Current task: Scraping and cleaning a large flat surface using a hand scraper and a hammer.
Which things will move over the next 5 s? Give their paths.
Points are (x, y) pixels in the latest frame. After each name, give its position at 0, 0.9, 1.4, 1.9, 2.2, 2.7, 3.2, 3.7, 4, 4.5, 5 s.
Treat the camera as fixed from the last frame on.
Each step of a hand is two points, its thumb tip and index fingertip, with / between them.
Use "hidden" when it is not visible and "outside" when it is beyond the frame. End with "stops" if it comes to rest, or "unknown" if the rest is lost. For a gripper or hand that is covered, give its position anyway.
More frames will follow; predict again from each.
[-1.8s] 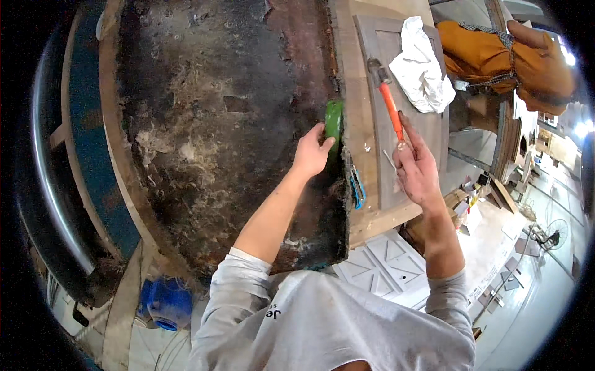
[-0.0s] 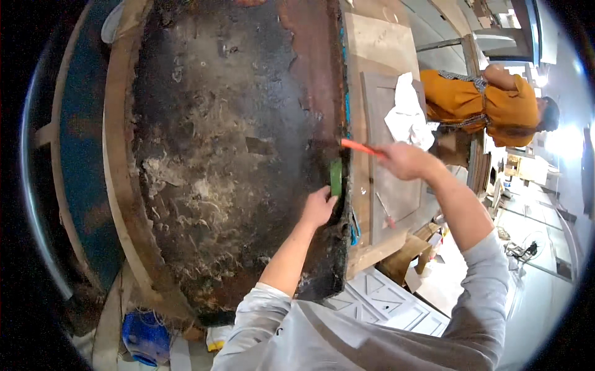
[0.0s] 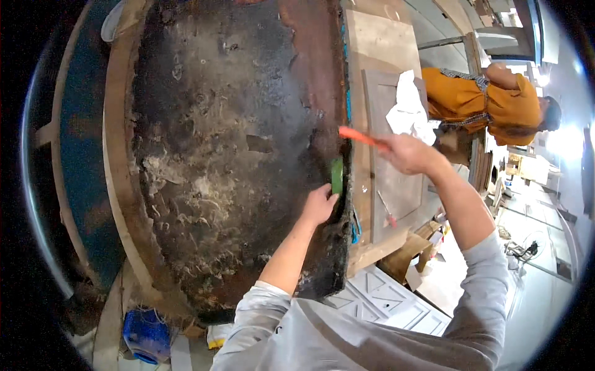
orange-handled claw hammer: (359, 137) (371, 82) (411, 38) (413, 47) (366, 90) (369, 57) (365, 153) (353, 163) (351, 170) (358, 163) (361, 155)
left hand: (336, 195)/(334, 188) (335, 197)/(332, 190) (333, 196)/(329, 190) (333, 202)/(331, 191) (334, 202)/(331, 193) (335, 205)/(333, 196) (344, 186)/(339, 178) (334, 190)/(333, 185) (337, 190)/(334, 185) (339, 198)/(337, 189) (339, 207)/(337, 194)
right hand: (385, 150)/(373, 137) (394, 112)/(387, 100) (408, 61)/(416, 43) (403, 84)/(409, 62) (391, 118)/(381, 95) (389, 96)/(383, 66) (381, 177)/(378, 150) (378, 174)/(367, 157) (382, 160)/(376, 143) (384, 176)/(376, 165) (390, 174)/(375, 159)

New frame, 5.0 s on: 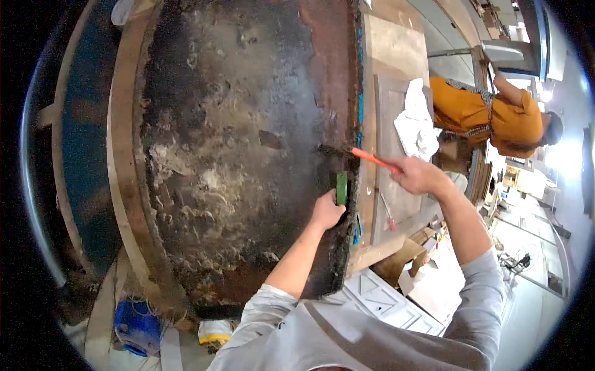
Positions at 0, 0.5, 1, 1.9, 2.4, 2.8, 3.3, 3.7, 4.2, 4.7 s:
orange-handled claw hammer: (369, 158) (368, 162) (368, 148) (375, 131) stops
green flat metal scraper: (341, 189) (341, 190) (339, 191) (337, 204) hidden hidden hidden (324, 195) (420, 164) (364, 177)
left hand: (342, 208)/(341, 195) (340, 202)/(340, 189) (338, 206)/(337, 193) (333, 195)/(328, 192) (335, 226)/(335, 218) (330, 255)/(331, 249) (330, 265)/(335, 252) (331, 236)/(321, 220) (342, 231)/(332, 219) (336, 232)/(320, 223)
right hand: (397, 178)/(383, 163) (394, 176)/(382, 160) (392, 171)/(382, 149) (323, 160)/(324, 168) (341, 208)/(344, 217) (338, 251)/(347, 259) (332, 265)/(340, 268) (313, 193)/(314, 193) (445, 166)/(433, 157) (355, 202)/(350, 197)

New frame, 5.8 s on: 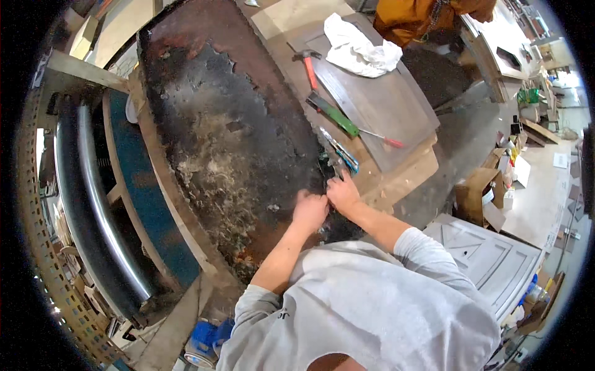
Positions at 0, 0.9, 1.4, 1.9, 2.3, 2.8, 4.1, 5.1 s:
metal scissors: (336, 167) (328, 168) (329, 175) (337, 184) (341, 187) (298, 194) (339, 212) (343, 178)
dark strip of dried residue: (324, 184) (321, 187) (324, 200) (327, 210) (324, 216) (280, 195) (289, 171) (269, 166)
left hand: (322, 205)/(323, 205) (323, 199)/(321, 200) (327, 223)/(325, 220) (324, 225)/(321, 222) (322, 240)/(320, 231) (280, 206)/(278, 196) (271, 218)/(270, 216) (306, 160)/(293, 150)
right hand: (332, 192)/(333, 192) (328, 168)/(317, 177) (330, 178)/(327, 190) (334, 190)/(330, 199) (340, 201)/(333, 212) (283, 203)/(280, 198) (338, 202)/(333, 200) (340, 180)/(338, 175)

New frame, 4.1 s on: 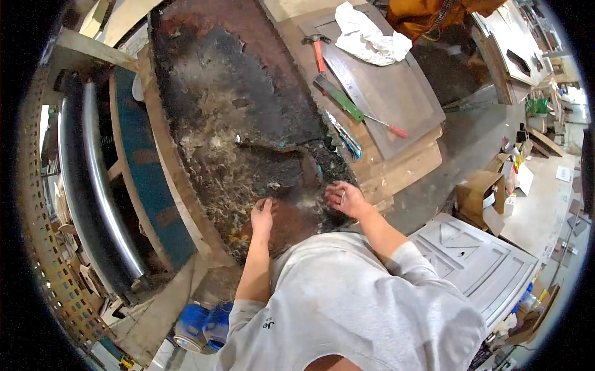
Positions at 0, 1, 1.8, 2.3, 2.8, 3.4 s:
metal scissors: (340, 196) (347, 163) (332, 173) (322, 180) (298, 186) (259, 194)
dark strip of dried residue: (293, 150) (272, 145) (288, 164) (296, 193) (222, 191) (234, 197)
left hand: (271, 197)/(269, 195) (310, 141)/(298, 129) (312, 150)/(308, 161) (316, 205)/(309, 211) (225, 195)/(228, 201) (215, 205)/(227, 200)
right hand: (339, 186)/(335, 183) (343, 163)/(342, 159) (314, 136)/(315, 149) (312, 185)/(317, 189) (304, 174)/(304, 169) (248, 208)/(246, 184)

